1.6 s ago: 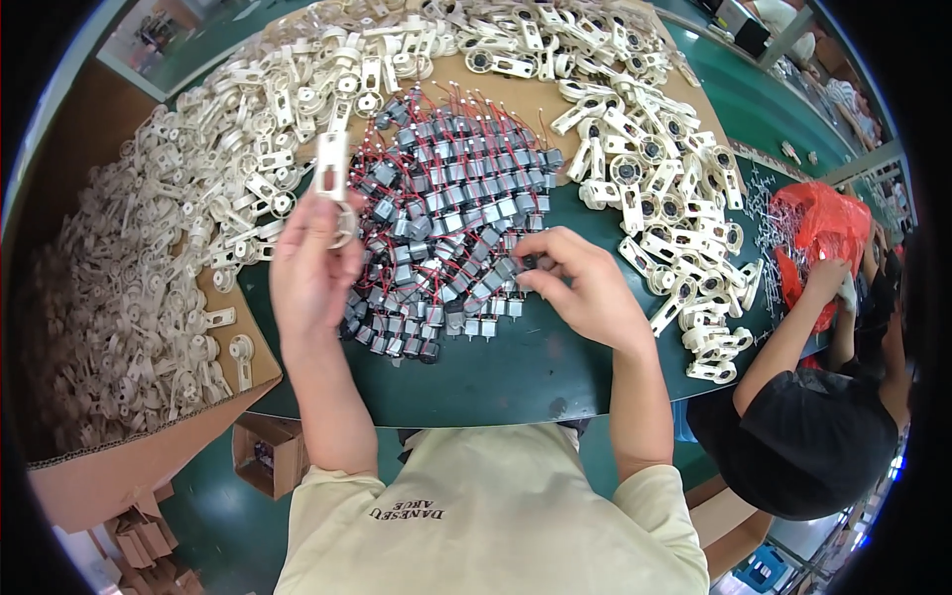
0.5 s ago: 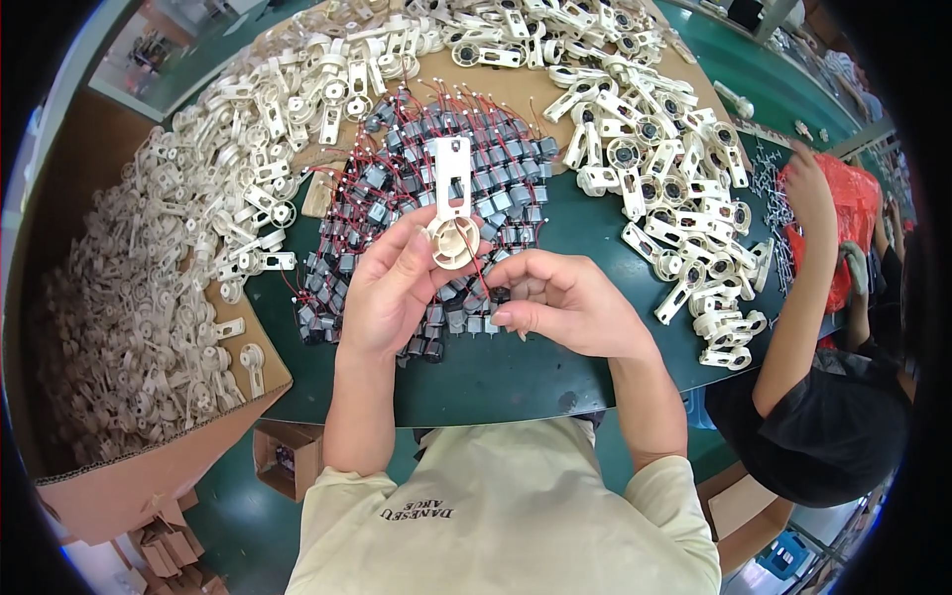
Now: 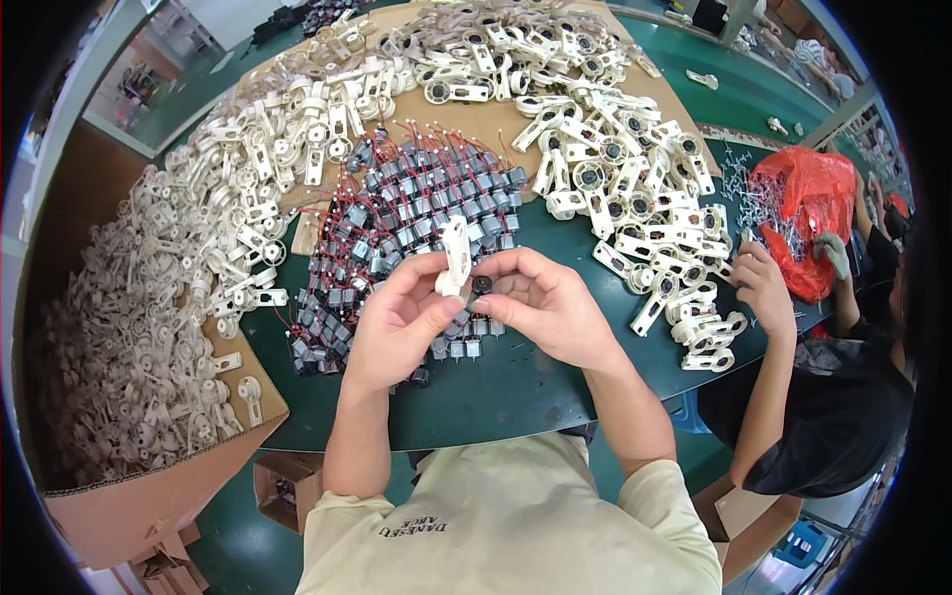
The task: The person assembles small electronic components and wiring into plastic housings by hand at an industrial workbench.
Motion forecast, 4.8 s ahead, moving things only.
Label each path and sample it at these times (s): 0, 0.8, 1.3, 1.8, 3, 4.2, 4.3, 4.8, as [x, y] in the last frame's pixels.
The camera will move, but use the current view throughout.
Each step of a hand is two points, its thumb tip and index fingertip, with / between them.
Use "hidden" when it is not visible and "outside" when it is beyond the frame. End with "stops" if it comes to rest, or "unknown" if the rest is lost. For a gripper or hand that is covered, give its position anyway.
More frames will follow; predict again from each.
cream plastic housing: [455, 256] [433, 245] [447, 259] [447, 258] [471, 248] hidden hidden hidden
small motor with red wires: [480, 286] [450, 279] [460, 289] [458, 291] [480, 283] hidden hidden hidden
left hand: [453, 303]/[450, 259] [460, 288]/[452, 251] [464, 294]/[465, 258] [460, 288]/[464, 263] [469, 297]/[466, 266] [273, 242]/[246, 257] [281, 239]/[246, 250] [308, 242]/[297, 218]
right hand: [483, 309]/[475, 277] [484, 295]/[476, 268] [484, 293]/[483, 271] [482, 299]/[483, 279] [481, 291]/[481, 263] [557, 221]/[570, 193] [544, 225]/[551, 203] [488, 250]/[491, 217]

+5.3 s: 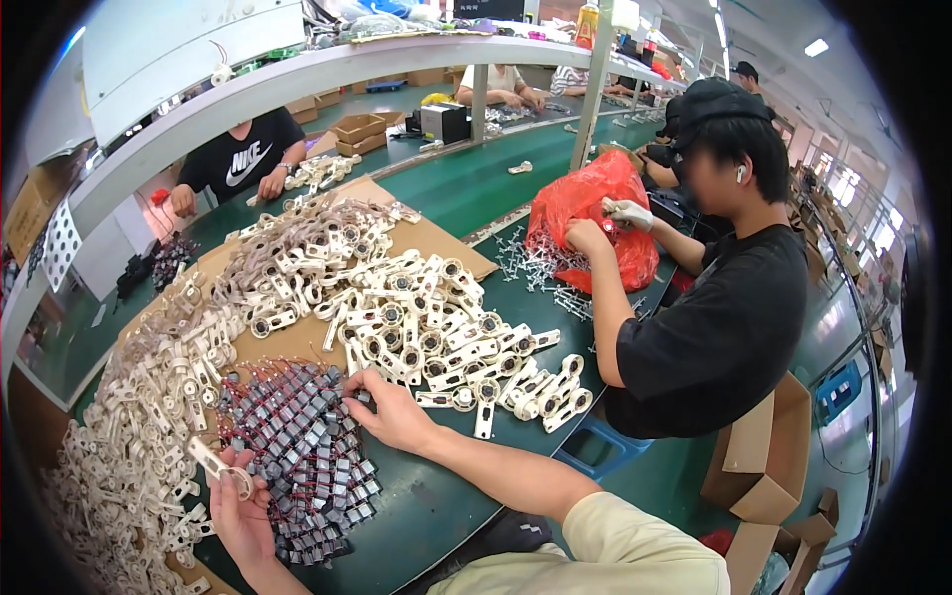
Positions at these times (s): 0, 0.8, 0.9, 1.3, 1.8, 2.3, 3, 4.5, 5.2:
cream plastic housing: [222, 469] [233, 465] [234, 470] [295, 439] [306, 449] [283, 453] [328, 452] [319, 451] [319, 447]
left hand: [219, 474]/[224, 450] [235, 482]/[231, 446] [235, 488]/[227, 454] [298, 464]/[299, 446] [312, 476]/[306, 452] [300, 475]/[283, 462] [346, 484]/[324, 459] stops
right hand: [350, 403]/[352, 385] [341, 419]/[339, 413] [340, 426]/[335, 413] [348, 442]/[353, 442] [341, 467]/[344, 467] [347, 475]/[332, 455] [351, 477]/[347, 455] [343, 466]/[343, 453] [340, 469]/[333, 449]

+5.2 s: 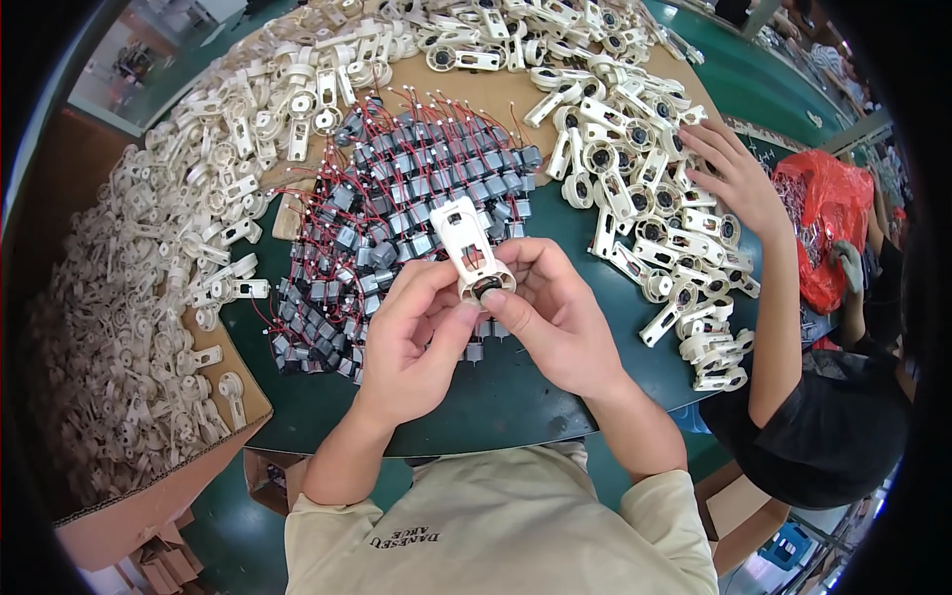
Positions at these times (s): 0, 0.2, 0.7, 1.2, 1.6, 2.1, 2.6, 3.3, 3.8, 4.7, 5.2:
cream plastic housing: hidden hidden hidden hidden hidden hidden [281, 210] [424, 236] [436, 246] [462, 277] [427, 271]
small motor with red wires: hidden hidden hidden hidden [533, 293] [530, 285] [527, 276] [473, 354] [481, 355] [493, 298] [450, 305]
left hand: [478, 313]/[472, 262] [489, 317]/[470, 275] [285, 250]/[273, 216] [215, 259]/[203, 233] [269, 233]/[250, 243] [254, 217]/[237, 227] [296, 229]/[277, 195] [388, 281]/[415, 238] [407, 293]/[424, 247] [465, 334]/[461, 275] [458, 322]/[451, 264]
right hand: [490, 301]/[491, 263] [486, 304]/[489, 270] [640, 206]/[659, 174] [560, 236]/[567, 209] [516, 304]/[533, 285] [533, 271]/[541, 264] [536, 264]/[540, 264] [476, 354]/[461, 343] [477, 350]/[462, 339] [491, 315]/[493, 288] [479, 325]/[477, 298]

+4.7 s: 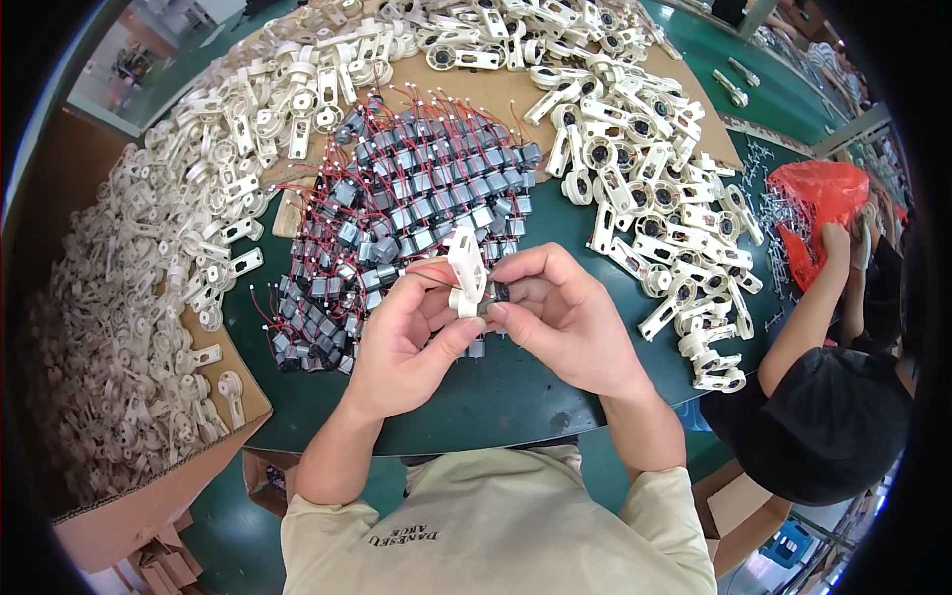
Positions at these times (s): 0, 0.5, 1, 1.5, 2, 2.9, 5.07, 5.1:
cream plastic housing: [467, 272] [433, 267] [437, 273] [477, 276] [479, 274] [460, 262] hidden hidden
small motor with red wires: [498, 293] [455, 300] [456, 309] [483, 311] [489, 308] [477, 302] hidden hidden
left hand: [471, 329]/[466, 271] [464, 317]/[457, 259] [457, 308]/[462, 265] [477, 326]/[472, 283] [483, 324]/[475, 289] [465, 324]/[463, 287] [380, 273]/[408, 238] [381, 272]/[409, 237]
right hand: [497, 310]/[499, 283] [485, 320]/[483, 293] [491, 316]/[482, 281] [496, 304]/[493, 278] [487, 306]/[488, 280] [487, 314]/[481, 278] [491, 341]/[477, 306] [492, 346]/[477, 308]

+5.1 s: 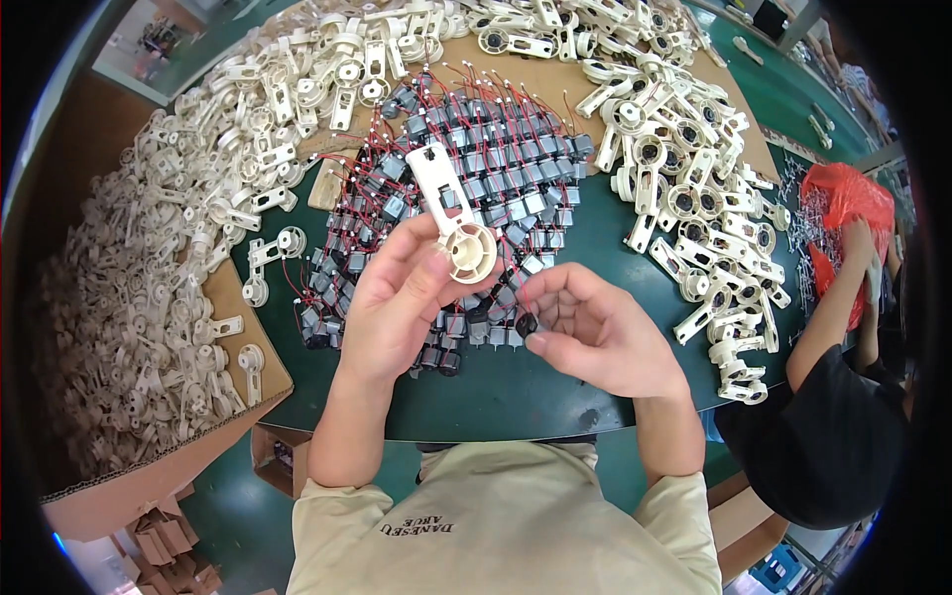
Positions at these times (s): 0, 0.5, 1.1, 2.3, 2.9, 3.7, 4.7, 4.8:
cream plastic housing: [452, 213] [481, 225] [467, 235] [486, 257] [525, 253] [532, 255] [512, 259] [510, 252]
small motor with red wires: [527, 323] [528, 326] [544, 275] [493, 291] [524, 292] [532, 294] [517, 303] [515, 297]
left hand: [432, 249]/[460, 216] [463, 271]/[481, 225] [484, 287]/[468, 236] [501, 295]/[499, 252] [517, 307]/[521, 256] [525, 317]/[521, 275] [523, 320]/[495, 295] [520, 317]/[495, 290]
right hand: [536, 335]/[524, 295] [540, 341]/[532, 295] [549, 295]/[551, 263] [549, 290]/[544, 268] [537, 293]/[540, 267] [534, 296]/[539, 276] [527, 305]/[526, 280] [525, 299]/[522, 274]

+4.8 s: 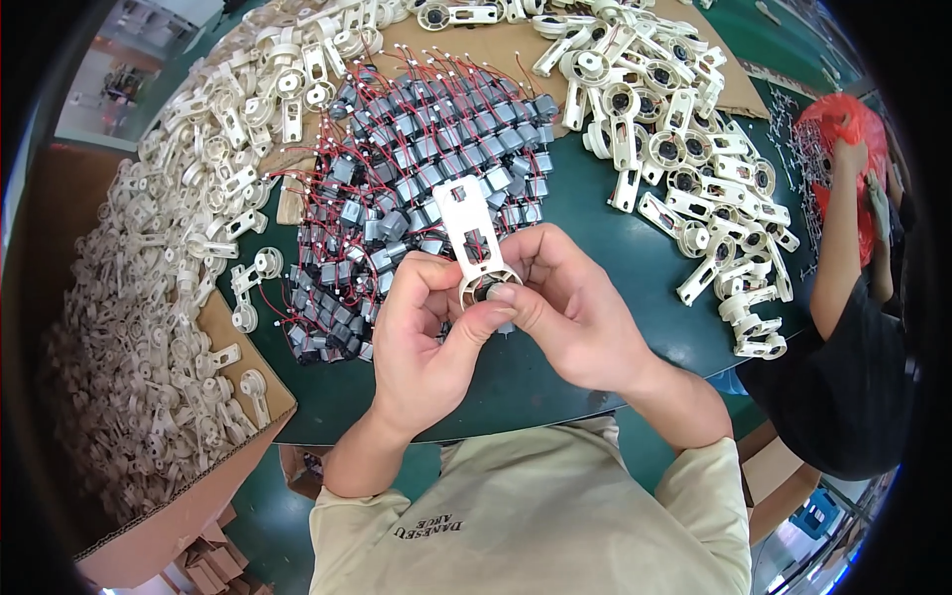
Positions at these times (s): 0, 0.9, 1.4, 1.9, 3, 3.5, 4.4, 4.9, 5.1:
cream plastic housing: [257, 269] [228, 238] [308, 236] [421, 227] [423, 228] [446, 234] [454, 253] [472, 245] [489, 227]
small motor with red wires: hidden hidden [475, 321] [542, 309] [519, 288] [515, 269] [481, 286] [482, 291] [500, 273]
left hand: [498, 310]/[467, 284] [241, 248]/[219, 233] [290, 257]/[304, 221] [396, 279]/[426, 220] [442, 289]/[423, 237] [474, 301]/[427, 221] [486, 305]/[472, 238] [488, 300]/[484, 248] [488, 305]/[479, 249]
right hand: [500, 289]/[493, 263] [541, 247]/[538, 230] [479, 332]/[485, 291] [535, 343]/[539, 279] [511, 306]/[511, 267] [518, 292]/[517, 247] [508, 296]/[512, 256] [514, 290]/[511, 253] [525, 272]/[511, 239]

